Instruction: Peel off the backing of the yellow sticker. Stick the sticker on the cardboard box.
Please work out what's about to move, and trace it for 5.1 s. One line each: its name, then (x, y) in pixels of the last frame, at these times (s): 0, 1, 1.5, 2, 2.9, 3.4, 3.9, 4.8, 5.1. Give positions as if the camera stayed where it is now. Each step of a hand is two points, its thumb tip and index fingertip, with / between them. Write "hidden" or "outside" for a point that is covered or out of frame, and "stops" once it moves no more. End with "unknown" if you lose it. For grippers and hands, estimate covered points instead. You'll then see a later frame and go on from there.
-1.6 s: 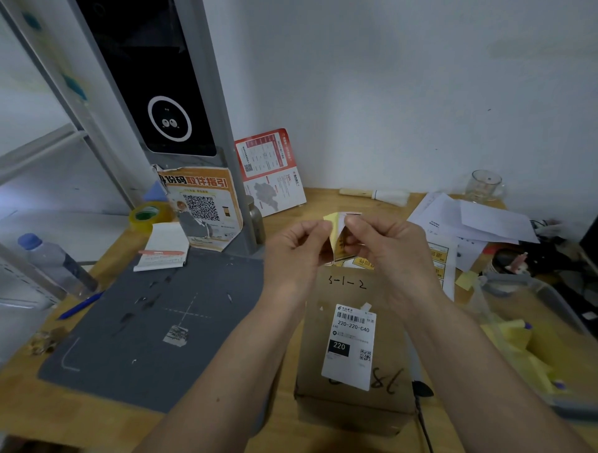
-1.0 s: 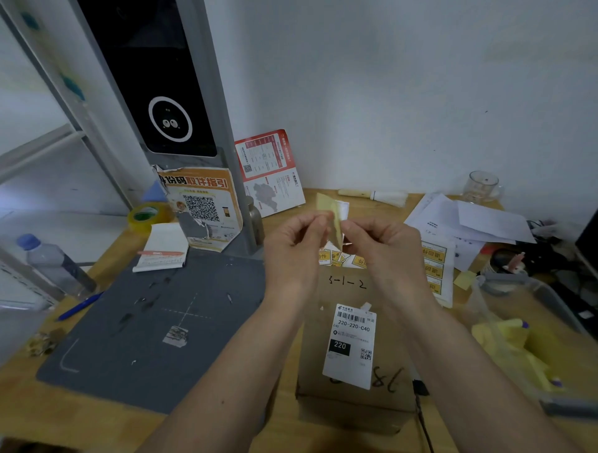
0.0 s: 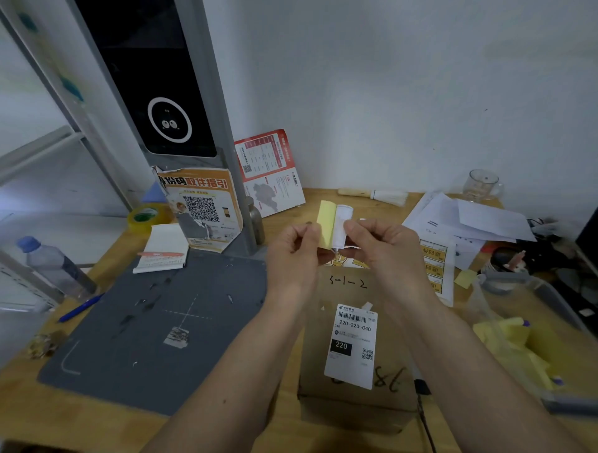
yellow printed sticker: (343, 227) (393, 229) (473, 244) (542, 241) (439, 241) (339, 246) (303, 246) (347, 260) (344, 282)
pale yellow sticker backing paper: (326, 223) (349, 225) (426, 240) (487, 274) hidden hidden hidden hidden hidden
left hand: (315, 226)/(325, 229) (331, 227)/(334, 224) (398, 254)/(417, 230) (470, 275)/(477, 259) (430, 244)/(423, 245) (334, 230)/(324, 243) (292, 249)/(292, 251) (303, 252)/(302, 249) (320, 274)/(318, 268)
right hand: (345, 223)/(338, 226) (410, 230)/(410, 230) (488, 244)/(489, 237) (551, 245)/(561, 236) (446, 239)/(462, 236) (350, 260)/(368, 250) (337, 270)/(350, 277) (352, 246)/(359, 261) (344, 265)/(353, 279)

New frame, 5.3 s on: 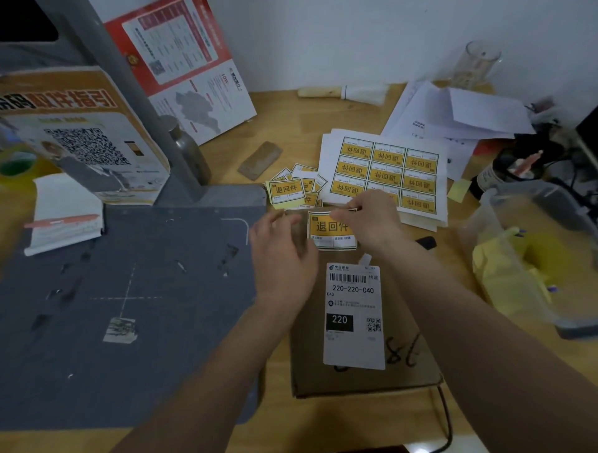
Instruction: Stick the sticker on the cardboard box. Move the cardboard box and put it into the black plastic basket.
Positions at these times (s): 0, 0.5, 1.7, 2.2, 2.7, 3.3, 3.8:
yellow printed sticker: (332, 230) (337, 231) (326, 231) (333, 233) (352, 219) outside hidden
cardboard box with shipping label: (360, 304) (360, 304) (360, 304) (360, 304) (355, 297) outside hidden
left hand: (308, 236)/(301, 216) (345, 259)/(320, 213) (328, 257)/(325, 230) (335, 258)/(288, 211) (293, 234)/(329, 262) outside unknown
right hand: (329, 209)/(343, 225) (355, 210)/(389, 163) (337, 233)/(339, 206) (368, 246)/(382, 220) (420, 264)/(395, 266) outside unknown

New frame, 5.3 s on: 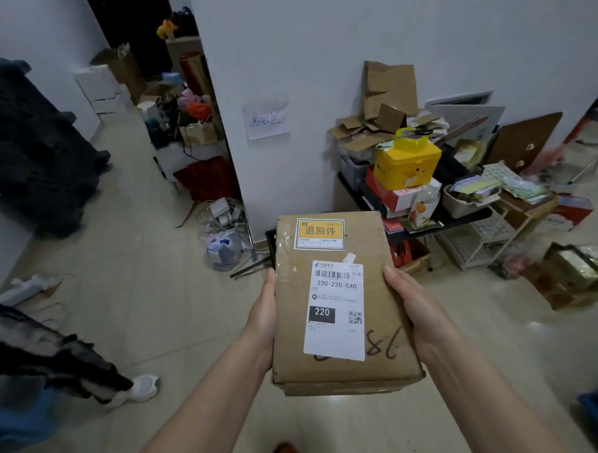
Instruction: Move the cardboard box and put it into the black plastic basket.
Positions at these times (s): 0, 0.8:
yellow printed sticker: (320, 234) (309, 147)
cardboard box with shipping label: (340, 302) (321, 178)
left hand: (274, 270)/(310, 284) (285, 167)/(301, 175)
right hand: (383, 268)/(373, 267) (342, 152)/(341, 160)

